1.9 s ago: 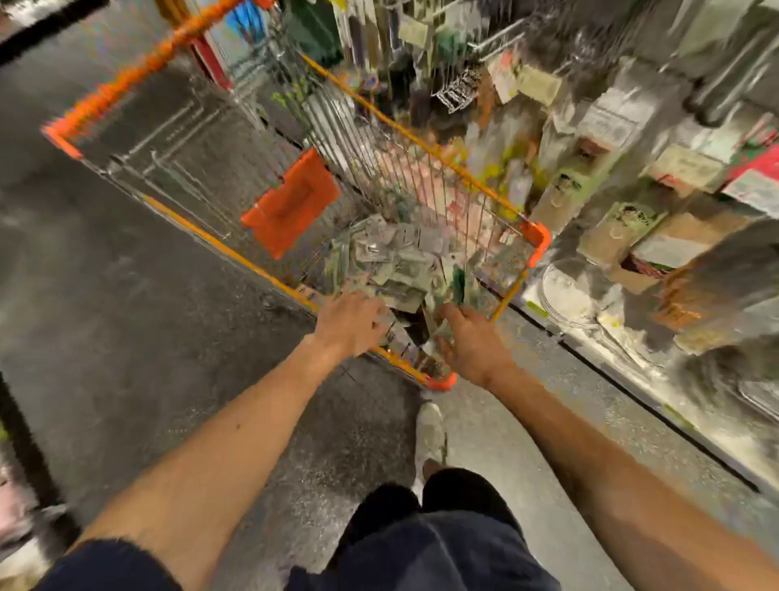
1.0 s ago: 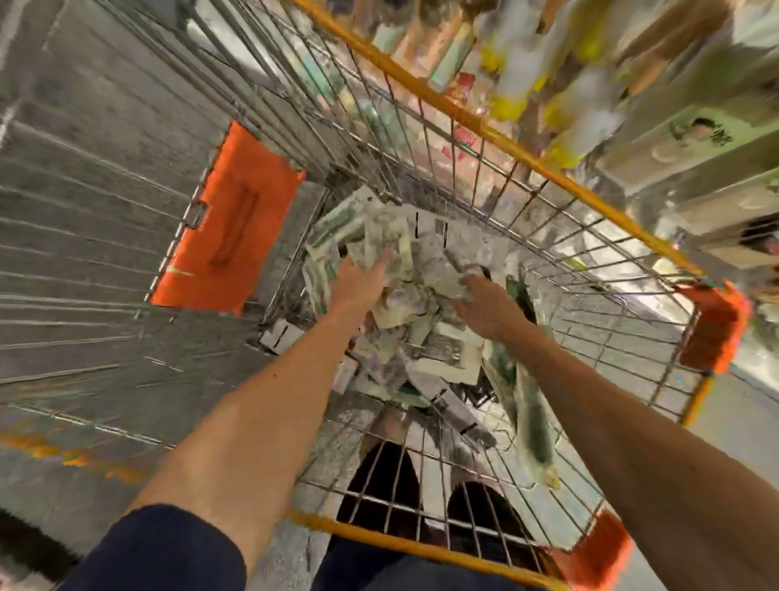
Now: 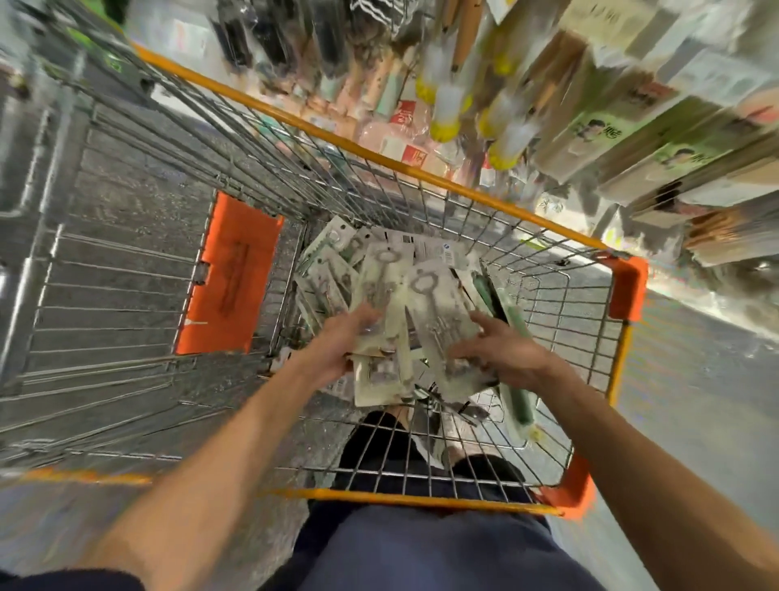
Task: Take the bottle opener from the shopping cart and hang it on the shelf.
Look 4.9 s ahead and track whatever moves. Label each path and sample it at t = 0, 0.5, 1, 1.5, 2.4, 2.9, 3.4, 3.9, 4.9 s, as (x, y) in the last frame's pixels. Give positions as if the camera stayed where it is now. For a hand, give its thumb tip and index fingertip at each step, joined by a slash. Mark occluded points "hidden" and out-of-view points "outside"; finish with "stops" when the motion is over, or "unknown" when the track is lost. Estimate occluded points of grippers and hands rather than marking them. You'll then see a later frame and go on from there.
packaged metal bottle opener: (444, 329) (605, 403) hidden hidden hidden hidden hidden hidden hidden
packaged metal bottle opener: (381, 296) (503, 330) outside hidden hidden hidden hidden hidden hidden
packaged metal bottle opener: (382, 372) (459, 445) outside outside hidden hidden hidden hidden hidden
left hand: (381, 318)/(388, 323) (508, 426)/(494, 350) outside unknown
right hand: (449, 359)/(451, 328) (569, 427)/(563, 361) outside unknown

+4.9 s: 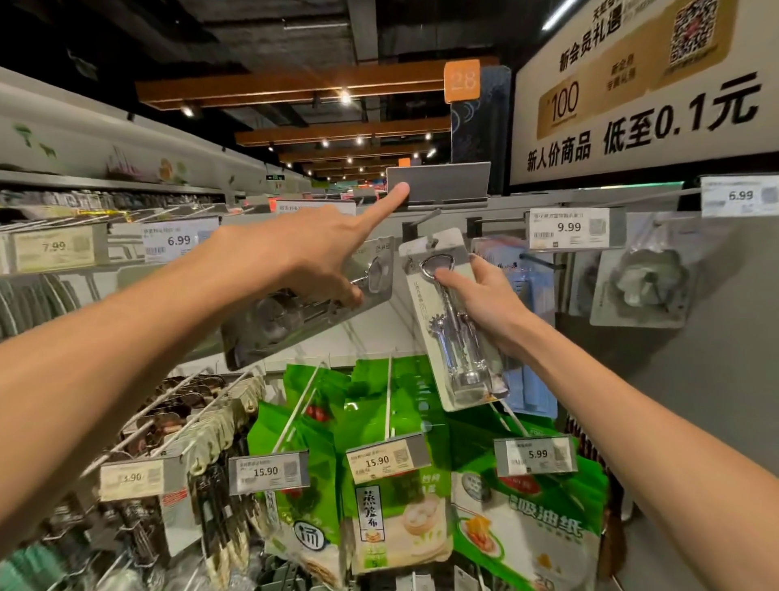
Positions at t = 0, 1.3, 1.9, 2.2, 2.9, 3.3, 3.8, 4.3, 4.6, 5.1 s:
packaged metal bottle opener: (452, 319) (379, 299) (379, 299) (379, 299) hidden hidden hidden hidden hidden hidden
packaged metal bottle opener: (316, 305) (407, 392) (464, 387) (472, 372) (454, 320) (442, 311) (433, 301) hidden hidden hidden
packaged metal bottle opener: (253, 335) (344, 457) (314, 394) (314, 355) (281, 289) (294, 309) (318, 326) (411, 337) (437, 327) (430, 312)
hinged 24.90 price tag holder: (438, 183) (438, 224) (438, 224) (438, 224) (441, 183) (440, 182) (441, 182) (439, 182) (438, 181) (437, 220)
left hand: (368, 296)/(403, 172) (361, 339)/(372, 320) (359, 283)/(335, 334) (397, 262)/(407, 235) (393, 213)/(408, 148) (392, 229)/(402, 154) (405, 249)/(401, 165) (416, 240)/(394, 169) (408, 236)/(392, 167) (429, 348)/(419, 302)
right hand: (436, 268)/(434, 263) (426, 321)/(415, 310) (456, 318)/(448, 314) (460, 316)/(455, 308) (443, 260)/(434, 256) (429, 264)/(426, 264) (451, 295)/(467, 289) (414, 322)/(466, 272) (432, 295)/(463, 253) (425, 319)/(453, 266)

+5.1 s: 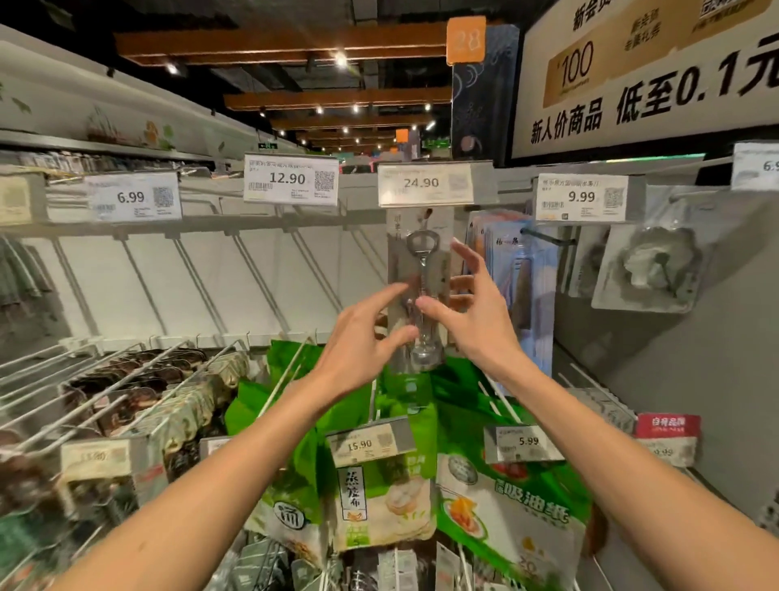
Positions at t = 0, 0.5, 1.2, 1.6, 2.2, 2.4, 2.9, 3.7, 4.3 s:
left hand: (418, 328)/(409, 279) (408, 325)/(399, 279) outside unknown
right hand: (415, 297)/(448, 240) (433, 302)/(458, 250) outside outside outside outside outside outside outside

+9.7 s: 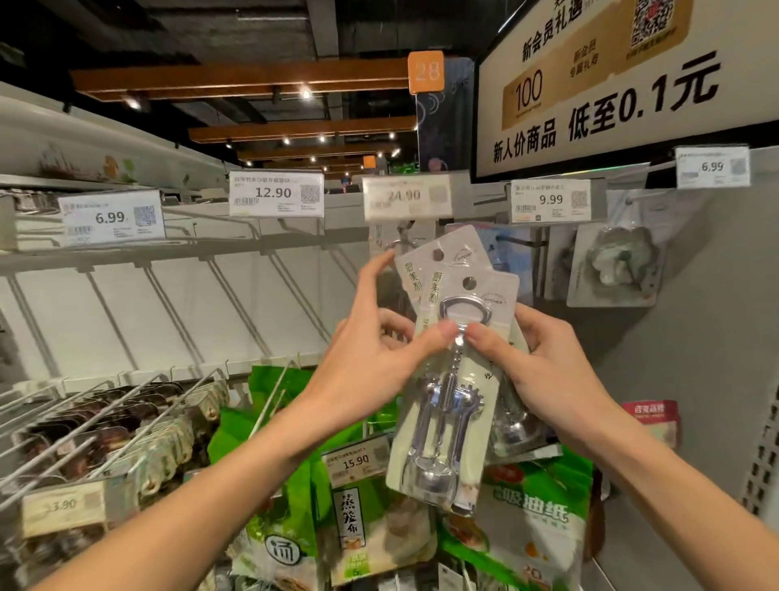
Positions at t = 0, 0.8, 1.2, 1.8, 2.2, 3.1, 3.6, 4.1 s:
packaged metal bottle opener: (454, 388) (323, 387) (292, 300) (286, 306) (288, 311) (424, 310) (413, 305) (406, 297)
packaged metal bottle opener: (487, 335) (478, 340) (449, 309) (421, 300) (413, 299) (380, 327) hidden hidden
hinged 24.90 price tag holder: (414, 196) (414, 196) (419, 158) (416, 154) (416, 153) (415, 152) (414, 200) (414, 200)
left hand: (462, 327)/(395, 241) (382, 303)/(386, 267) (359, 227)/(370, 131) (344, 231)/(373, 130) (363, 230)/(371, 131) (405, 221)/(366, 143) (399, 299)/(383, 247) (378, 306)/(384, 272)
right hand: (471, 332)/(460, 311) (479, 304)/(463, 317) (453, 274)/(436, 286) (424, 267)/(420, 295) (420, 276)/(416, 300) (411, 282)/(441, 221) (405, 320)/(436, 252) (405, 317)/(435, 256)

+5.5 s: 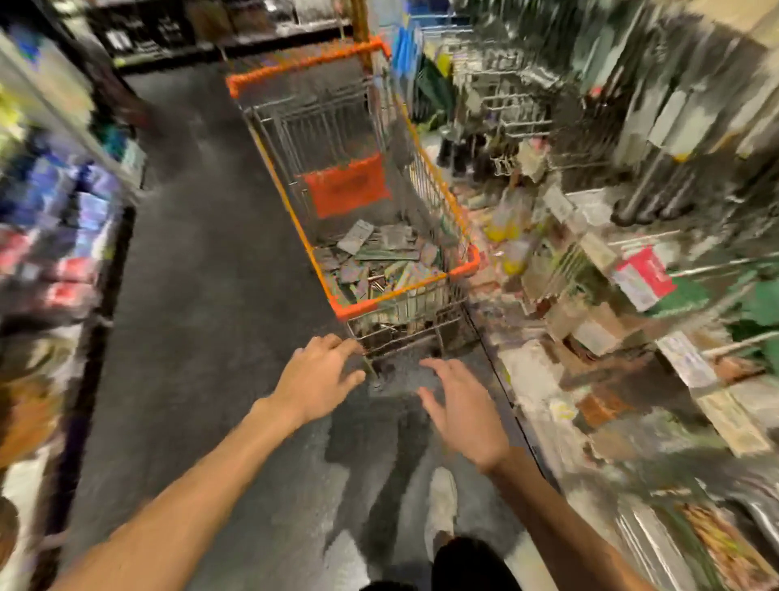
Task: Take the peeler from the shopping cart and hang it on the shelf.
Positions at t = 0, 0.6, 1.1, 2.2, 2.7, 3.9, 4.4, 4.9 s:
bunch of packaged green peelers: hidden (390, 271) (401, 293) (388, 240) (391, 202) hidden hidden hidden
left hand: (363, 372)/(358, 345) (369, 276)/(363, 275) (391, 314)/(378, 306) (390, 242)/(385, 239) (393, 200)/(389, 196) unknown
right hand: (421, 386)/(421, 360) (415, 267)/(414, 270) (406, 289)/(418, 297) (390, 240)/(389, 247) (388, 208)/(403, 214) unknown

